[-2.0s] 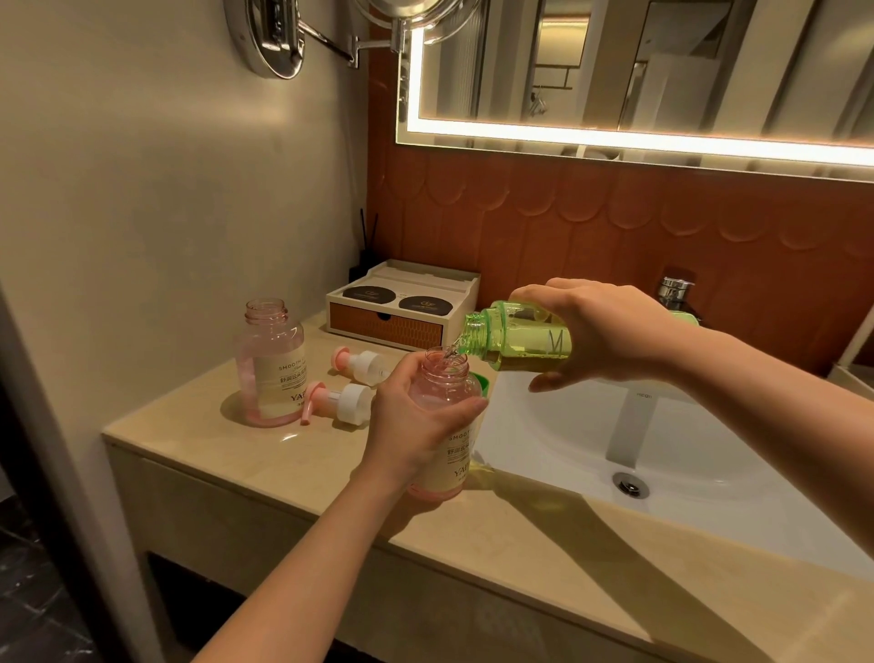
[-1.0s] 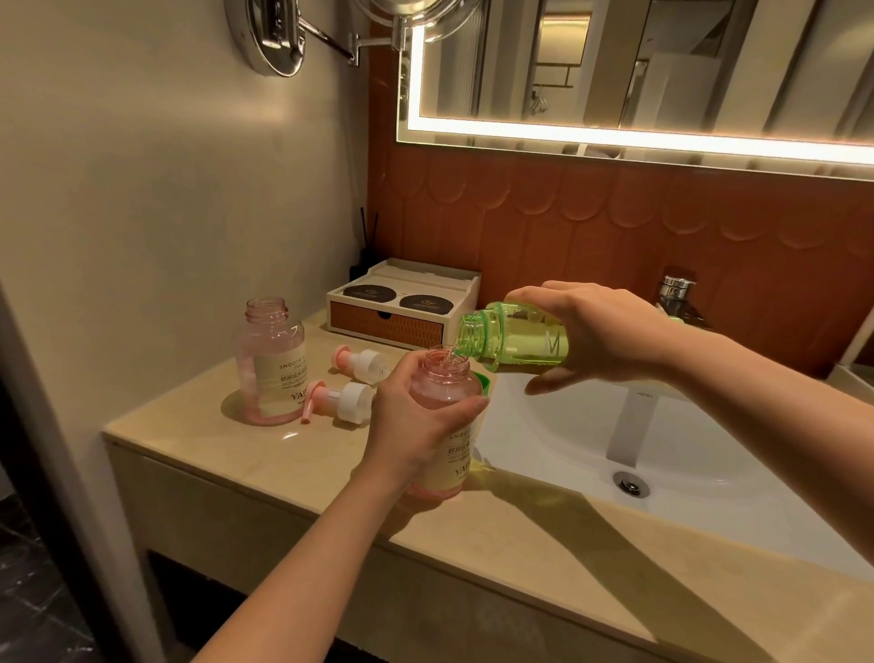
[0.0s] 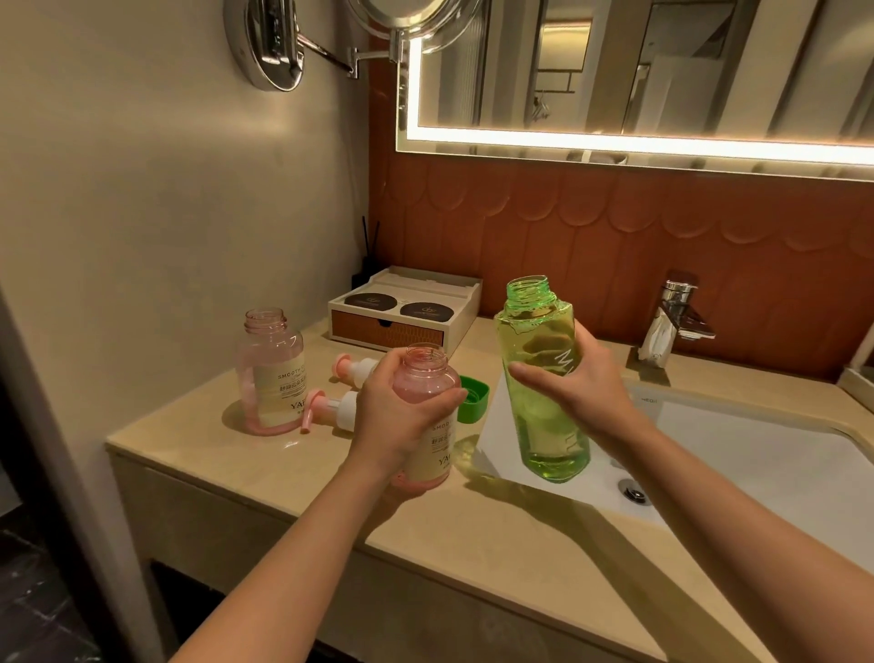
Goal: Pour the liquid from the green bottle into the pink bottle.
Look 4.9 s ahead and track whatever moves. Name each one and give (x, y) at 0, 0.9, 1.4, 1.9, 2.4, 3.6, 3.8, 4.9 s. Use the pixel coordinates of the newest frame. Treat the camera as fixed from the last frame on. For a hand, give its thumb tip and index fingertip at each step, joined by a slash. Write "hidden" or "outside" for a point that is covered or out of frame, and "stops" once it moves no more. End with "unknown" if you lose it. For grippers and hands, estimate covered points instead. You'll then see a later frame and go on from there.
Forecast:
tall lime-green bottle: (545, 383) (500, 395) (464, 393) (459, 392) (463, 398) (570, 369) (573, 370) (583, 355)
pink bottle: (425, 418) (394, 375) stops
pink bottle: (272, 373) (272, 373) (272, 373) (271, 373) (276, 399) (465, 437) stops
left hand: (463, 391)/(434, 356) (430, 342)/(377, 303) (339, 337)/(312, 306) (310, 371)/(252, 335) (312, 394)/(269, 358) (499, 454)/(466, 394) (501, 454)/(468, 394) (508, 453)/(466, 391)
right hand: (508, 371)/(524, 320) (467, 375)/(493, 336) (418, 378)/(464, 333) (415, 379)/(462, 333) (415, 386)/(462, 337) (526, 410)/(528, 316) (538, 412)/(534, 313) (545, 411)/(526, 305)

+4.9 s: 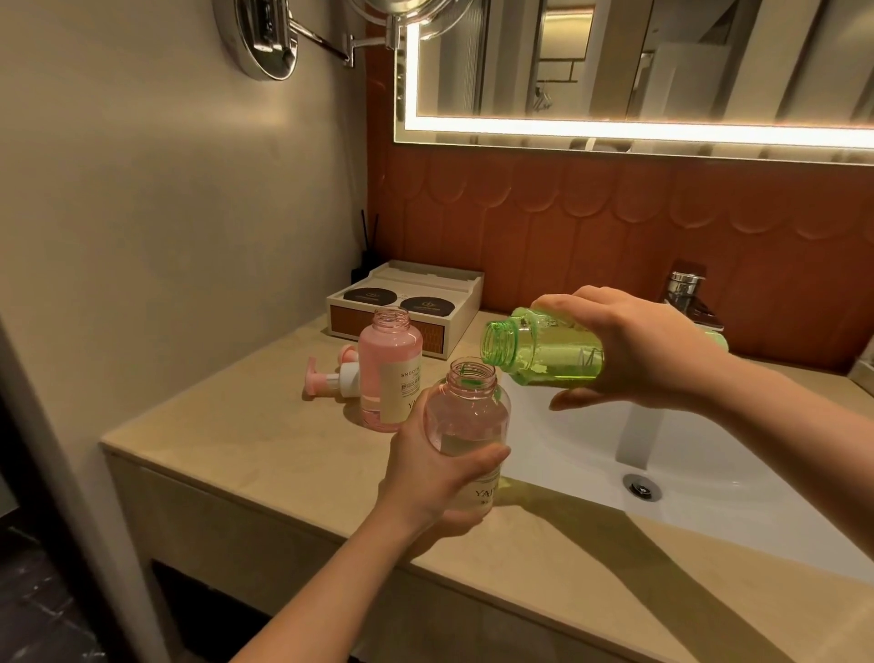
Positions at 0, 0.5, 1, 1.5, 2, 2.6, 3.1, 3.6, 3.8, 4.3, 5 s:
tall lime-green bottle: (587, 350) (594, 347) (595, 345) (595, 344) (596, 341) (595, 338) (599, 337) (602, 332) (601, 331) (602, 326) (593, 319)
right hand: (548, 408)/(528, 298) (551, 405)/(526, 299) (552, 405)/(525, 300) (549, 405)/(523, 298) (551, 406)/(521, 297) (552, 404)/(520, 295) (557, 403)/(524, 295) (561, 398)/(527, 295) (563, 398)/(527, 296) (566, 396)/(527, 291) (560, 388)/(514, 281)

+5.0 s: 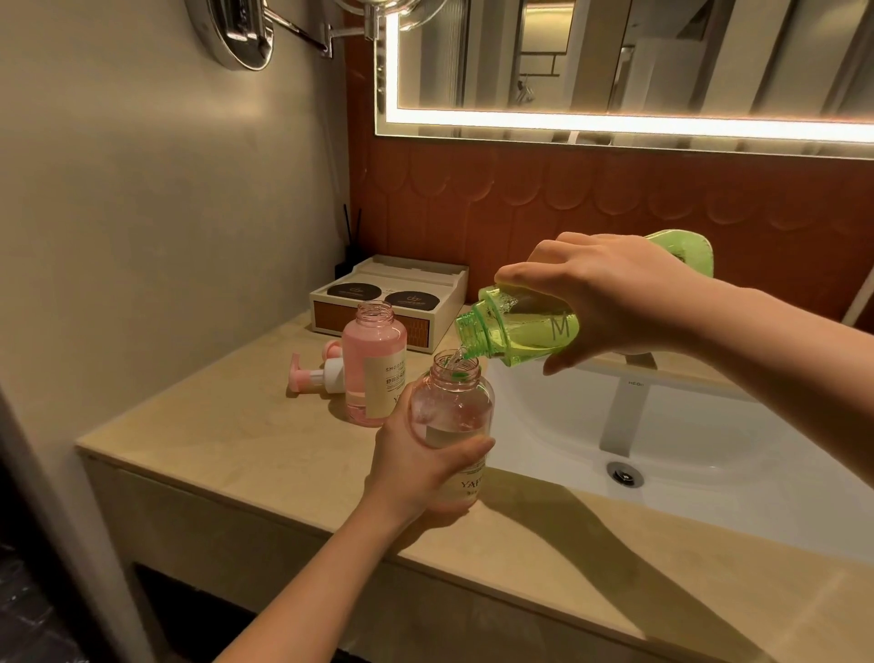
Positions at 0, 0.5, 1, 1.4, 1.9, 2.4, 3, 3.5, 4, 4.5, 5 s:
tall lime-green bottle: (574, 309) (567, 293) (557, 265) (552, 257) (558, 285) (512, 358) (403, 386) (360, 371) (349, 365) (328, 369) (328, 369)
pink bottle: (452, 429) (452, 429) (451, 429) (452, 429) (453, 431) (410, 437) (300, 416) (271, 384) (271, 377) (248, 394) hidden
left hand: (487, 445)/(451, 384) (490, 445)/(454, 386) (483, 452)/(453, 390) (491, 451)/(455, 386) (490, 451)/(454, 389) (454, 456)/(415, 381) (341, 424)/(305, 365) (300, 371)/(268, 347) (279, 343)/(220, 329) (426, 435)/(436, 433) outside
right hand: (542, 378)/(496, 272) (537, 371)/(473, 271) (526, 350)/(443, 276) (524, 343)/(437, 275) (524, 362)/(453, 271) (474, 409)/(459, 305) (361, 376)/(393, 311) (326, 377)/(380, 303) (321, 390)/(394, 310) (555, 441)/(543, 427) outside

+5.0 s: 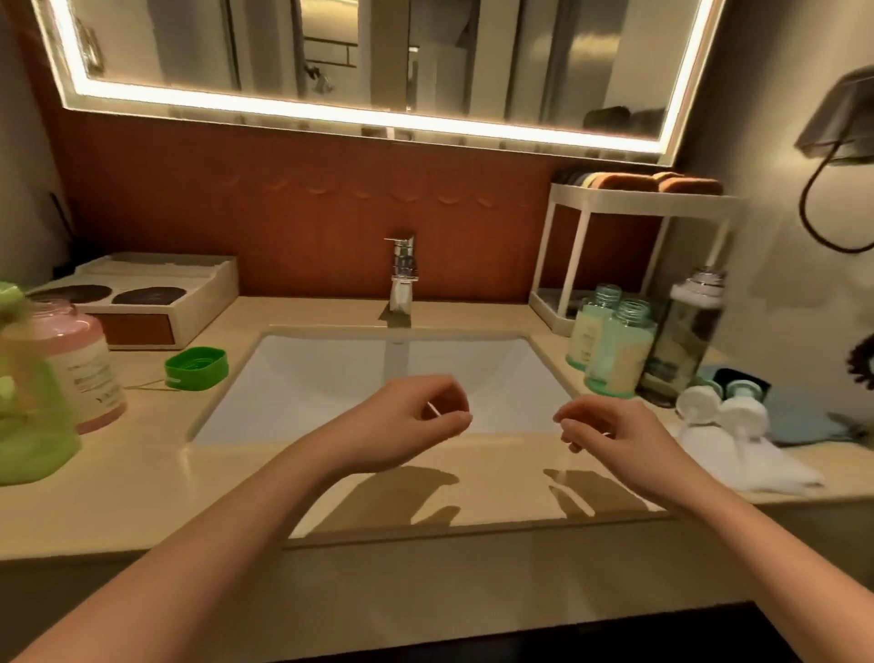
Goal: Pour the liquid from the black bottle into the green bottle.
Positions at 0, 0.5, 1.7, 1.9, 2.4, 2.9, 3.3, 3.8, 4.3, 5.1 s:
mint-green bottle: (620, 350) (620, 350) (636, 354) (632, 359) (615, 365) (605, 415) (611, 412) stops
tall translucent black bottle: (680, 339) (680, 339) (693, 340) (690, 339) (701, 300) (737, 362) (753, 395) (736, 402) (734, 386) (736, 376)
left hand: (474, 410)/(477, 407) (626, 391)/(627, 397) (671, 349)/(629, 313) (667, 354)/(628, 317) (663, 360)/(611, 314) (653, 420)/(605, 362) (669, 415)/(612, 348) (670, 399)/(621, 359) stops
right hand: (559, 424)/(548, 421) (725, 393)/(713, 395) (679, 321)/(694, 296) (676, 317)/(695, 294) (692, 262)/(709, 239) (705, 328)/(718, 294) (713, 377)/(714, 330) (674, 408)/(683, 341) (683, 404)/(671, 333) (680, 400)/(663, 327)

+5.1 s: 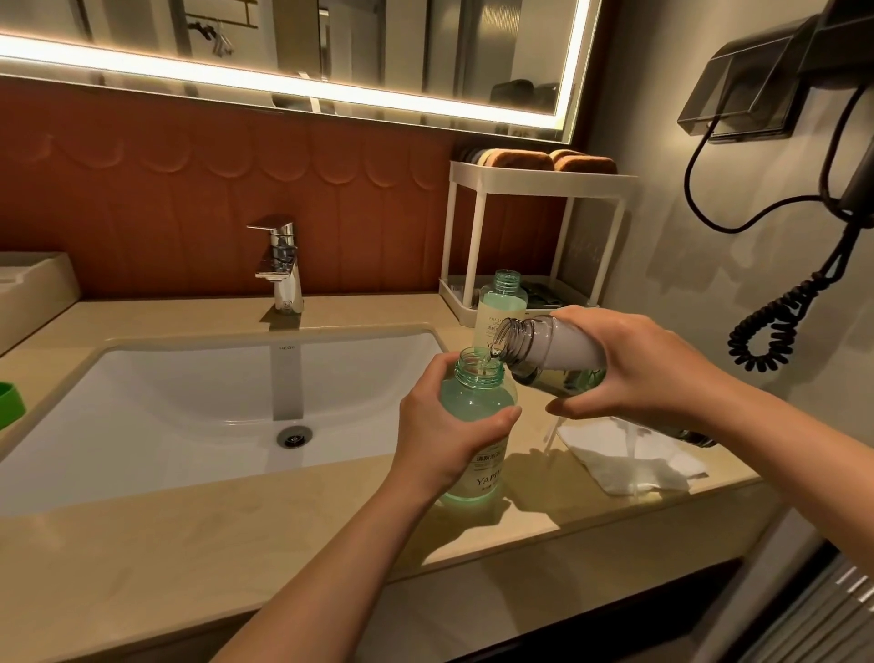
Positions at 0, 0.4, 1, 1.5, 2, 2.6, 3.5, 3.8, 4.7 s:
tall translucent black bottle: (601, 377) (601, 376) (603, 373) (604, 371) (604, 369) (605, 366) (604, 363) stops

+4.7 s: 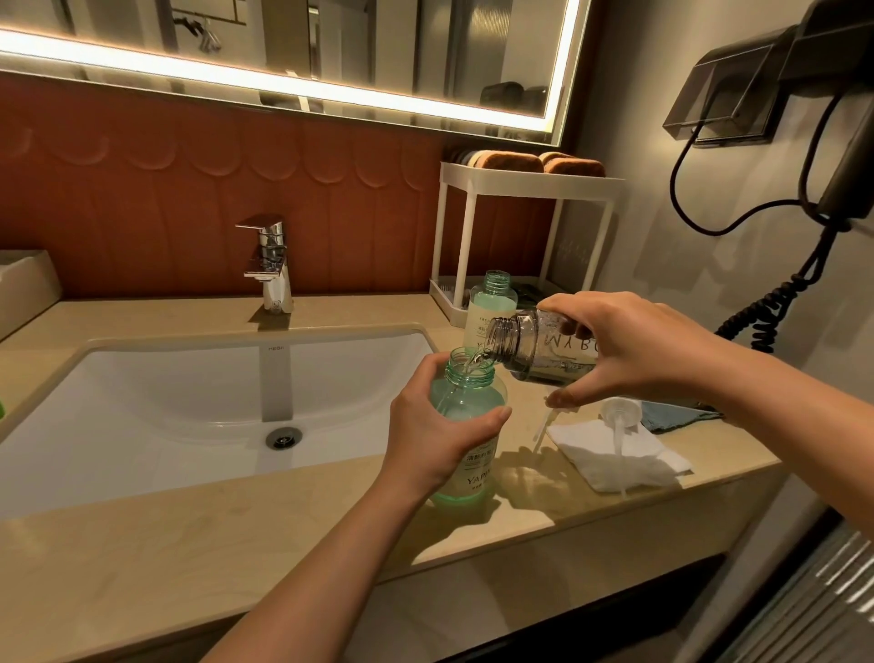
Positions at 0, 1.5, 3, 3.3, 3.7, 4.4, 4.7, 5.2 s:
right hand: (537, 404)/(518, 308) (537, 403)/(517, 300) (537, 401)/(516, 293) (539, 400)/(517, 294) (539, 399)/(516, 296) (538, 399)/(517, 293) (530, 399)/(513, 301) (530, 385)/(520, 297)

